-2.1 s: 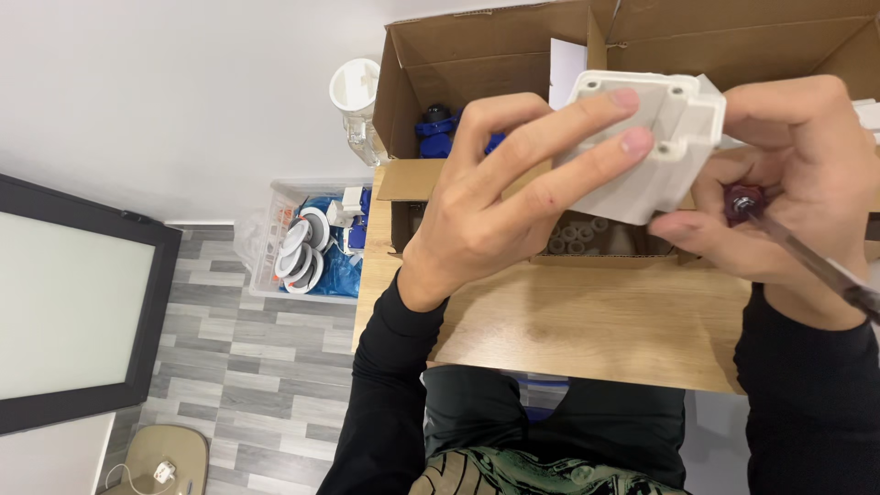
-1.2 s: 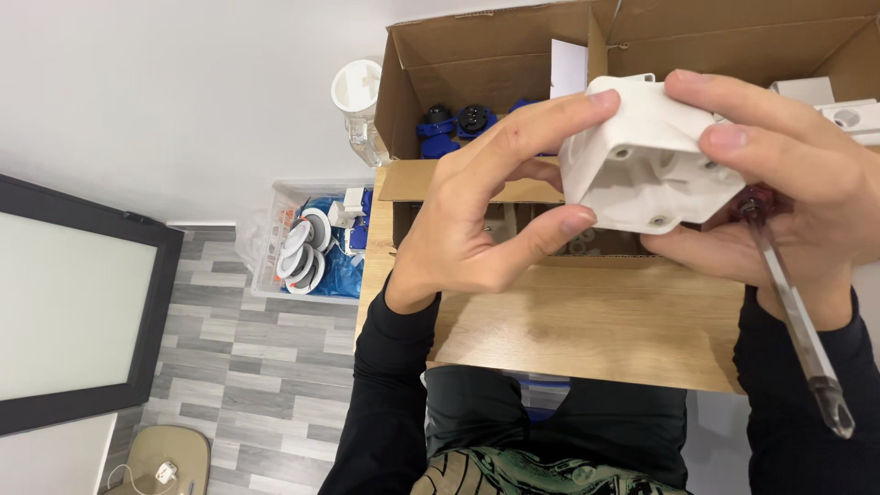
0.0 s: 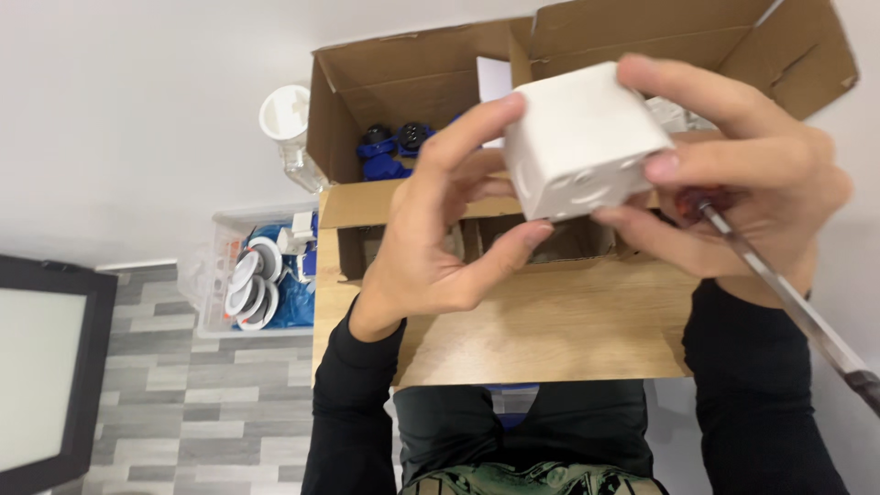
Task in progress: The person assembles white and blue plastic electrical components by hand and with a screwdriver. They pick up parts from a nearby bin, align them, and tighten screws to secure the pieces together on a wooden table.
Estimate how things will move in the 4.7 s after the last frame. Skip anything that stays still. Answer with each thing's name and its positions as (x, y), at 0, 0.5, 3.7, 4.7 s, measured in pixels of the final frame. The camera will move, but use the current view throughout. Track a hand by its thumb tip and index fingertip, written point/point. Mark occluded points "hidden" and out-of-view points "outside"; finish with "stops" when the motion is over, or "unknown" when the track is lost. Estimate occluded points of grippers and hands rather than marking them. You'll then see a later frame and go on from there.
white plastic housing: (583, 142) (590, 158) hidden hidden
orange-handled screwdriver: (723, 228) (727, 194) (523, 348) (659, 297)
left hand: (542, 227)/(509, 112) (528, 184)/(559, 165) (218, 230)/(212, 232) (328, 263)/(308, 254)
right hand: (618, 209)/(654, 167) (612, 195)/(661, 74) (553, 335)/(509, 335) (670, 302)/(664, 299)

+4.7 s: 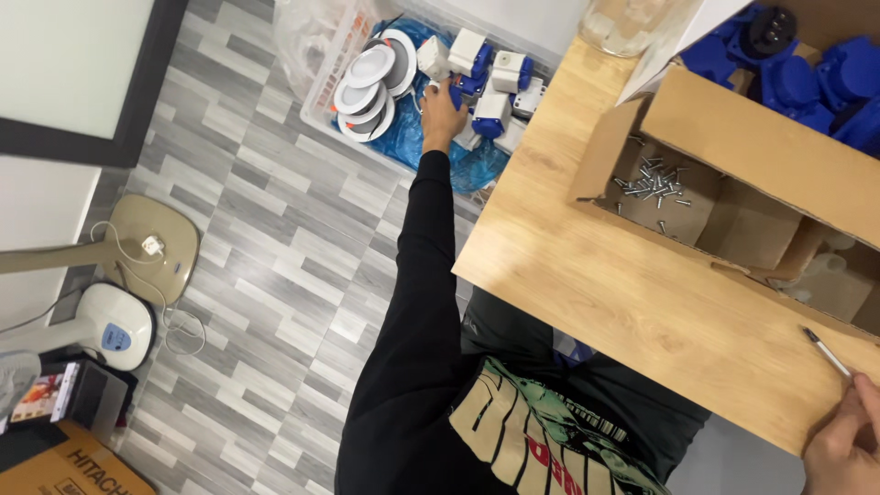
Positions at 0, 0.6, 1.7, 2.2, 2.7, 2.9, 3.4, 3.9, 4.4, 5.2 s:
orange-handled screwdriver: (850, 375) (850, 385) outside stops
white and blue electrical socket: (445, 96) (416, 118) (741, 353) (737, 350) (740, 357) (737, 354) (736, 351) (732, 351) (739, 356) (738, 358)
left hand: (465, 103)/(450, 78) (417, 104)/(406, 94) (761, 374)/(785, 359) (759, 370)/(769, 351) (756, 382)/(793, 347) (751, 375)/(777, 356) (753, 375)/(782, 352) (747, 374)/(766, 349) (763, 376)/(773, 365) (782, 390)/(778, 361)
right hand: (862, 389)/(855, 381) (852, 383)/(861, 378) (719, 356)/(781, 327) (733, 347)/(780, 320) (717, 356)/(770, 325) (711, 355)/(772, 328) (704, 352)/(767, 324) (705, 351)/(764, 325) (703, 353)/(766, 326) (702, 353)/(755, 329)

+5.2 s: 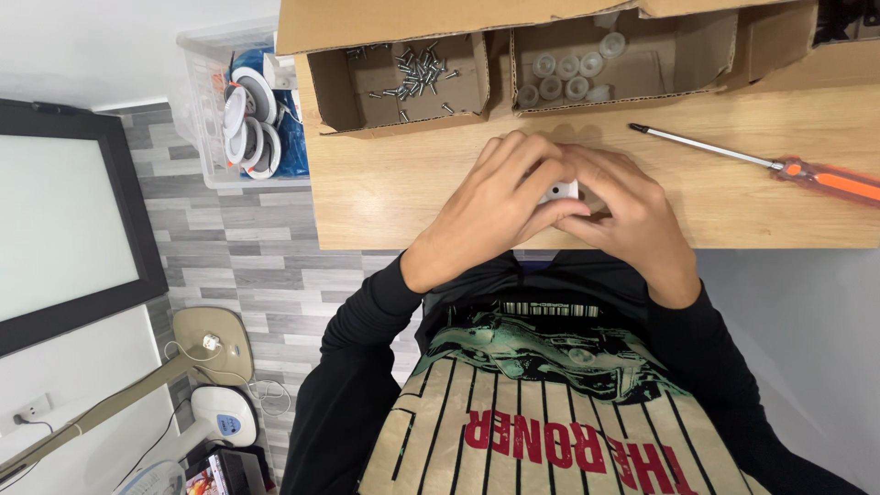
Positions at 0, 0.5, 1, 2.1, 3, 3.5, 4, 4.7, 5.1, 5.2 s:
orange-handled screwdriver: (765, 162) (765, 162) (765, 162) (765, 162) (752, 212) (731, 226) (730, 229) (717, 226) (709, 227) (705, 233)
white and blue electrical socket: (550, 194) (551, 199) (541, 191) (531, 201) (533, 179) (546, 177) stops
small white plastic cap: (555, 190) (556, 147) (556, 97) (553, 67) stops
left hand: (586, 204)/(570, 178) (570, 201)/(575, 187) (569, 122)/(549, 118) (524, 218)/(572, 204) (549, 212)/(540, 160) (576, 205)/(561, 153) stops
right hand: (539, 205)/(556, 157) (538, 211)/(557, 153) (536, 222)/(555, 155) (734, 179)/(777, 142) (837, 241)/(815, 208) (842, 251)/(824, 224) (842, 238)/(810, 223) (788, 252)/(798, 220) (793, 260)/(794, 217) (811, 231)/(766, 229)

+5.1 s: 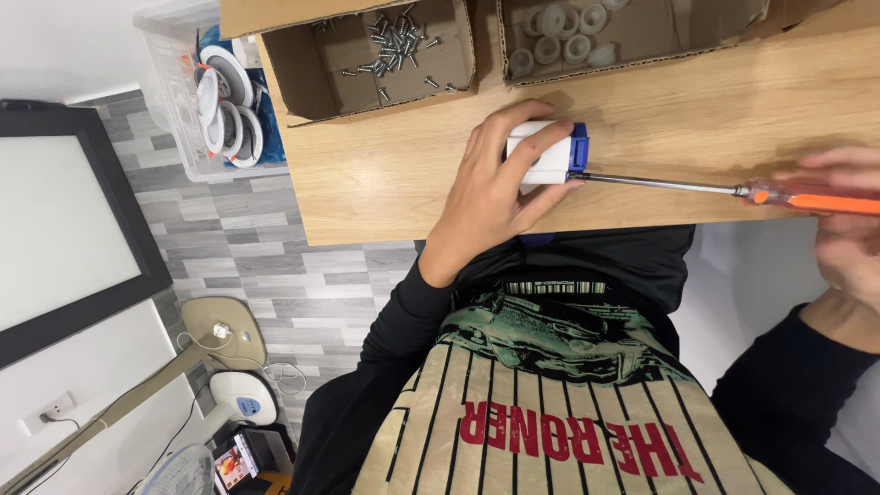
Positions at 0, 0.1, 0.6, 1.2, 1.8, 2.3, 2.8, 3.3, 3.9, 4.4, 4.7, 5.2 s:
right hand: (826, 224)/(829, 175) (849, 190)/(795, 188) (806, 217)/(817, 183) (814, 210)/(820, 188) (827, 209)/(830, 185) (855, 188)/(816, 187) (866, 210)/(843, 167) (828, 213)/(841, 193) (829, 217)/(849, 190) (827, 206)/(832, 178) (807, 220)/(839, 192) (826, 215)/(818, 195)

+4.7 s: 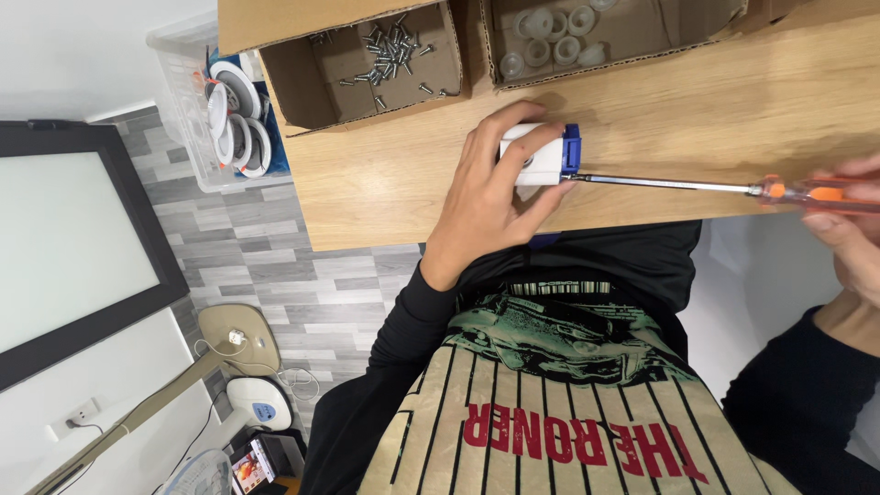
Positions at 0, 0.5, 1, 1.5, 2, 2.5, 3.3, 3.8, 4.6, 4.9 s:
orange-handled screwdriver: (740, 188) (732, 193) (743, 189) (759, 180) (803, 157) (793, 150) (735, 181) (731, 180) (723, 192) (726, 188)
white and blue electrical socket: (539, 154) (538, 155) (538, 159) (533, 164) (533, 164) (536, 166) (529, 172) stops
small metal screw: (567, 177) (567, 176) (570, 180) (459, 123) hidden hidden hidden hidden hidden hidden
left hand: (571, 181)/(556, 127) (562, 176)/(552, 123) (570, 178)/(551, 139) (460, 138)/(445, 129) (482, 164)/(466, 155) (575, 189)/(540, 131) (559, 189)/(550, 163) (562, 192)/(555, 163) stops
right hand: (812, 215)/(844, 186) (831, 210)/(822, 190) (817, 215)/(831, 210) (849, 210)/(865, 204) outside outside (872, 186)/(863, 170) (867, 186)/(854, 166) (835, 225)/(826, 176) (833, 175)/(817, 178)

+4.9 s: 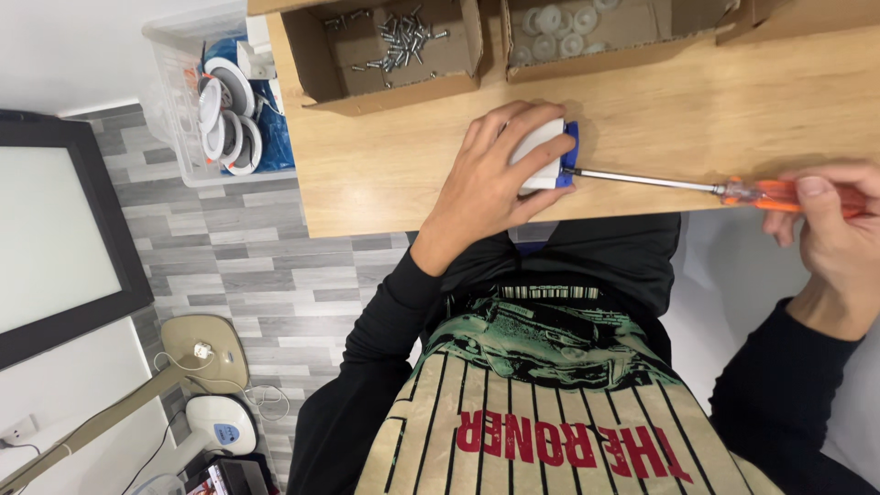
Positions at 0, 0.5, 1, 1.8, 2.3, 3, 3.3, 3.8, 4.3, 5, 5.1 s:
orange-handled screwdriver: (712, 188) (717, 178) (716, 166) (715, 175) (722, 175) (722, 182) (720, 175) (715, 179) (718, 184) (731, 175) (735, 171)
white and blue electrical socket: (543, 154) (545, 154) (543, 155) (544, 158) (545, 160) (545, 164) (546, 165) (545, 163) (543, 173) (537, 170) (535, 171)
left hand: (576, 181)/(567, 145) (575, 184)/(569, 142) (576, 182)/(571, 139) (578, 186)/(570, 141) (582, 192)/(571, 144) (567, 186)/(574, 146) (564, 182)/(574, 146) (561, 181)/(570, 148) (563, 185)/(567, 154) (566, 172)/(574, 165) (563, 173)/(570, 166)
right hand: (808, 174)/(793, 179) (821, 164)/(787, 163) (779, 193)/(811, 170) (818, 177)/(788, 174) (773, 205)/(814, 185) (780, 217)/(804, 172) (790, 185)/(808, 176) (802, 172)/(791, 176) (776, 210)/(811, 170) (847, 200)/(820, 178) (855, 203)/(823, 175)

